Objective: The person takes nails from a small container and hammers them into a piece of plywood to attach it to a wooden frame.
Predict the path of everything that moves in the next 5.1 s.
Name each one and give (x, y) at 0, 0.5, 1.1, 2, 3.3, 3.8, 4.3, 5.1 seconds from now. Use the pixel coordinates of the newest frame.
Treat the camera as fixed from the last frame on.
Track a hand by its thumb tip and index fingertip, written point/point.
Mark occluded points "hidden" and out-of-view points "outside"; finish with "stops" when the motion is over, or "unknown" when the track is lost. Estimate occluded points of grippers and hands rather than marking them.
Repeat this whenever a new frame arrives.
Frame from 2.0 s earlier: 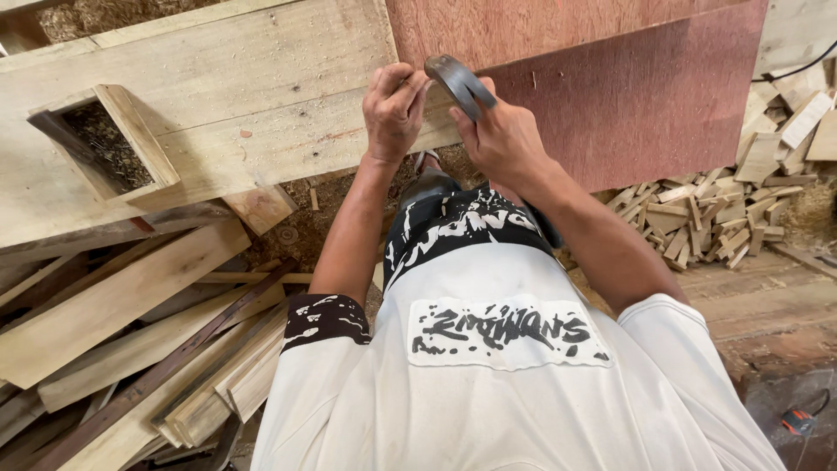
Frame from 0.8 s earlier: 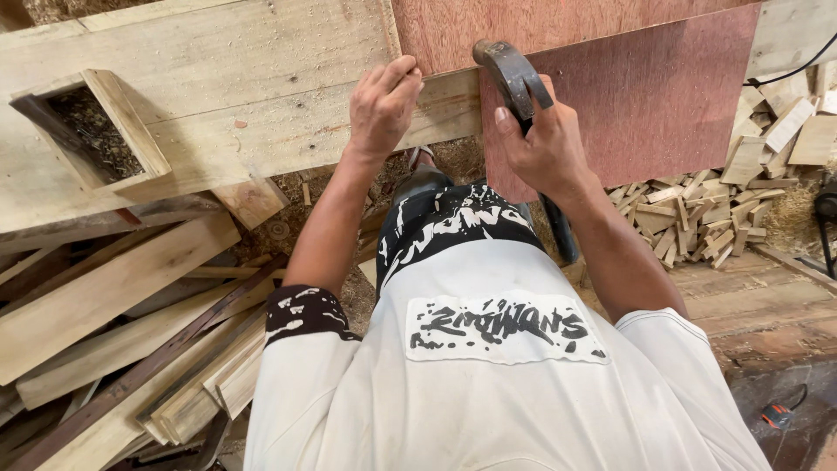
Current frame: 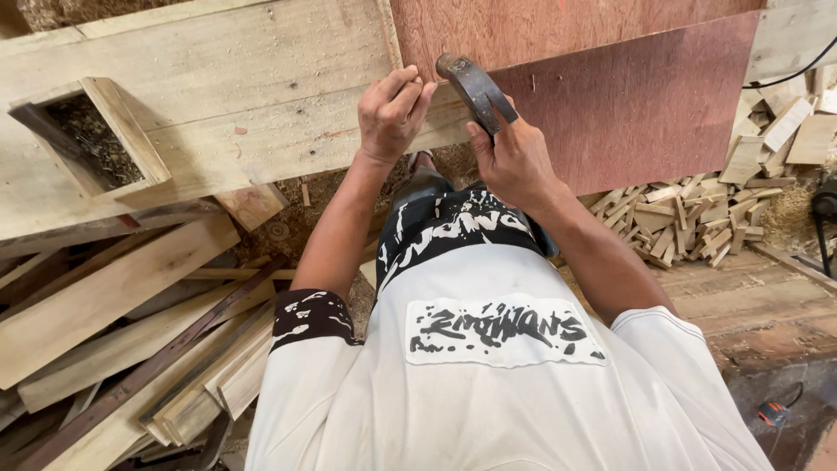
claw hammer with black handle: (489, 113) (483, 108) (488, 115) (506, 114) (489, 121) (497, 130) (483, 132) (489, 142)
left hand: (431, 86)/(421, 84) (432, 80)/(422, 80) (432, 85)/(421, 85) (415, 63)/(382, 43) (419, 74)/(377, 19) (421, 78)/(379, 20) stops
right hand: (472, 127)/(481, 96) (467, 126)/(472, 105) (472, 136)/(479, 113) (485, 131)/(495, 106) (476, 146)/(487, 124) (480, 153)/(490, 131) (475, 148)/(484, 133) (471, 157)/(479, 144)

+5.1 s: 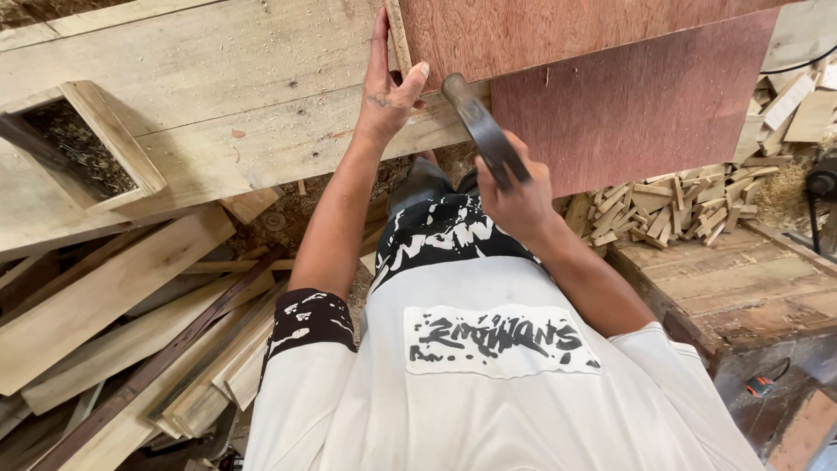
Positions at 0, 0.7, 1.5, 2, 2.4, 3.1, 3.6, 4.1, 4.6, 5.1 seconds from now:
claw hammer with black handle: (493, 141) (489, 124) (487, 107) (509, 124) (489, 115) (499, 103) (495, 93) (544, 149) (524, 199) (526, 206)
left hand: (423, 69)/(381, 7) (427, 67)/(386, 8) (429, 60)/outside (430, 60)/(390, 2) (433, 64)/(392, 4) (434, 56)/outside (430, 53)/outside (438, 48)/outside (201, 131)/(210, 128) (71, 172)/(66, 172)
right hand: (474, 157)/(482, 143) (480, 138)/(495, 118) (479, 129)/(496, 103) (486, 138)/(493, 125) (482, 136)/(497, 125) (486, 129)/(505, 101) (484, 124)/(504, 97) (524, 163)/(542, 152) (513, 222)/(520, 213) (514, 225)/(527, 219)

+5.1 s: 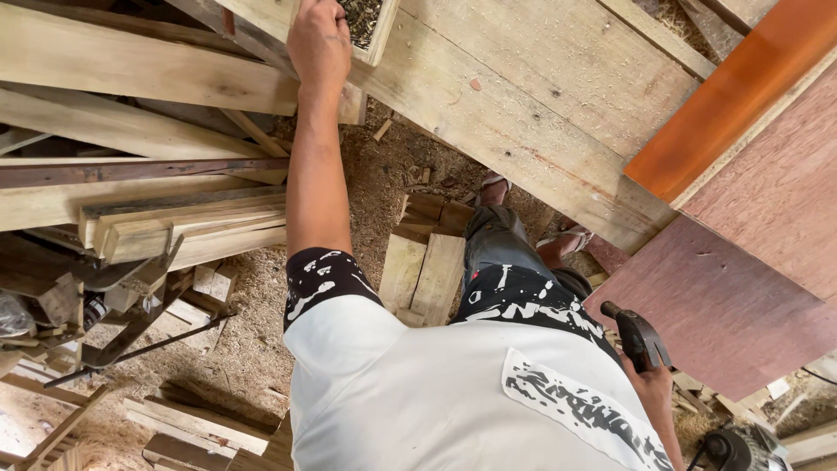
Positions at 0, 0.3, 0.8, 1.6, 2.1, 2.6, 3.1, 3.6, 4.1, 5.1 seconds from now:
claw hammer with black handle: (638, 343) (627, 346) (622, 346) (625, 373) (652, 394) (664, 427) (684, 417) (818, 421) outside outside
left hand: (340, 20)/(339, 17) (348, 15)/(345, 8) (345, 12)/(340, 9) (494, 142)/(489, 150) (810, 287)/(786, 277) outside outside outside outside outside
right hand: (620, 349)/(627, 351) (609, 352)/(615, 348) (603, 350)/(608, 346) (615, 382)/(617, 373) (640, 403)/(644, 385) (658, 421)/(651, 414) (677, 414)/(665, 413) (809, 421)/(807, 407) outside outside

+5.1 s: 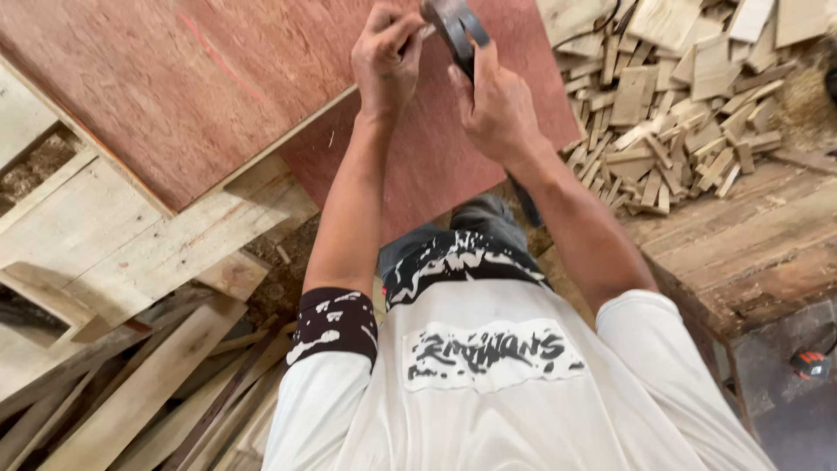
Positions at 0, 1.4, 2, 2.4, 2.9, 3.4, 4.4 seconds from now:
claw hammer with black handle: (466, 47) (481, 70) (462, 66) (465, 50) (469, 53) (481, 58) (475, 43)
left hand: (422, 23)/(423, 21) (425, 40)/(402, 21) (429, 41)/(410, 31) (431, 26)/(413, 13) (427, 44)/(417, 25) (429, 37)/(419, 22) (432, 28)/(423, 19)
right hand: (456, 73)/(475, 41) (460, 97)/(467, 80) (452, 93)/(470, 76) (457, 78)/(476, 58) (461, 78)/(479, 58) (470, 87)/(487, 61) (465, 57)/(486, 38)

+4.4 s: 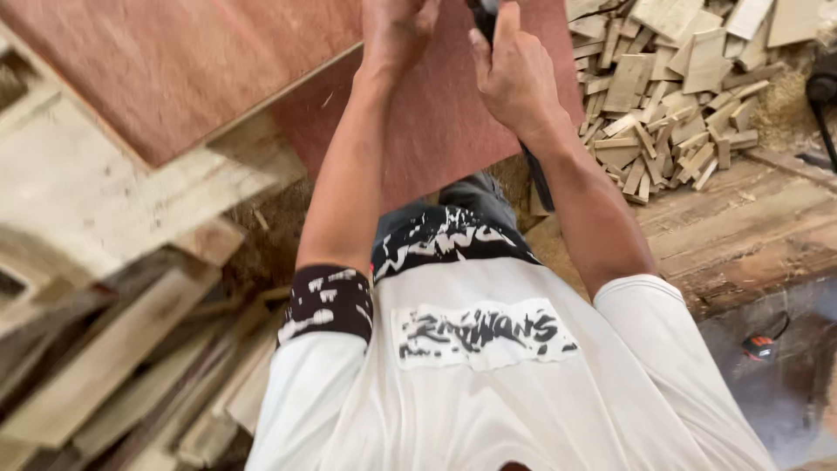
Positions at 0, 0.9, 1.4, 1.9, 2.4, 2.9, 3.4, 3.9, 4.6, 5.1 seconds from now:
claw hammer with black handle: (487, 18) outside (496, 19) (478, 185) (385, 227) (367, 230) (369, 221) (357, 226) (365, 223) (358, 223)
left hand: outside (439, 12)/outside (447, 1)/outside (417, 129)/(410, 118) (79, 295)/(94, 296) (3, 290)/outside (29, 271)/(29, 278) (9, 272)/(6, 274) outside (1, 232)/outside
right hand: (476, 32)/(497, 13) (484, 29)/(508, 19) (483, 34)/(509, 25) (474, 196)/(479, 181) (388, 250)/(390, 235) (366, 247)/(368, 234) (368, 238)/(375, 228) (360, 246)/(369, 237) (370, 237)/(370, 231) (354, 243)/(361, 237)

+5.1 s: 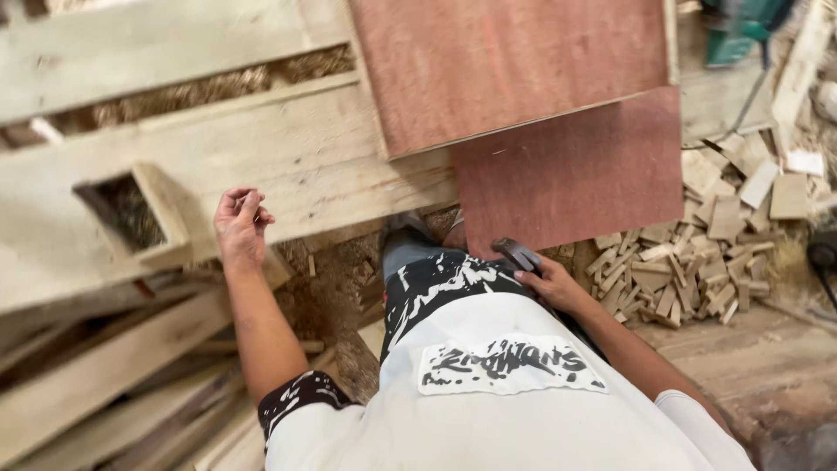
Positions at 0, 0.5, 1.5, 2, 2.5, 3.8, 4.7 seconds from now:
claw hammer with black handle: (523, 259) (540, 263) (595, 239) (627, 188) (583, 164) (537, 158) (517, 147)
small metal nail: (256, 207) (319, 174) (466, 99) (474, 103) (474, 107) (483, 102) (479, 101)
left hand: (252, 195)/(248, 193) (327, 105)/(328, 104) (465, 98)/(468, 100) (471, 100)/(479, 100) (472, 103)/(478, 105) (479, 106)/(486, 101) (474, 104)/(484, 100)
right hand: (518, 275)/(519, 273) (535, 280)/(528, 273) (598, 241)/(573, 233) (630, 193)/(607, 175) (579, 162)/(559, 167) (526, 160)/(529, 147) (511, 153)/(510, 149)

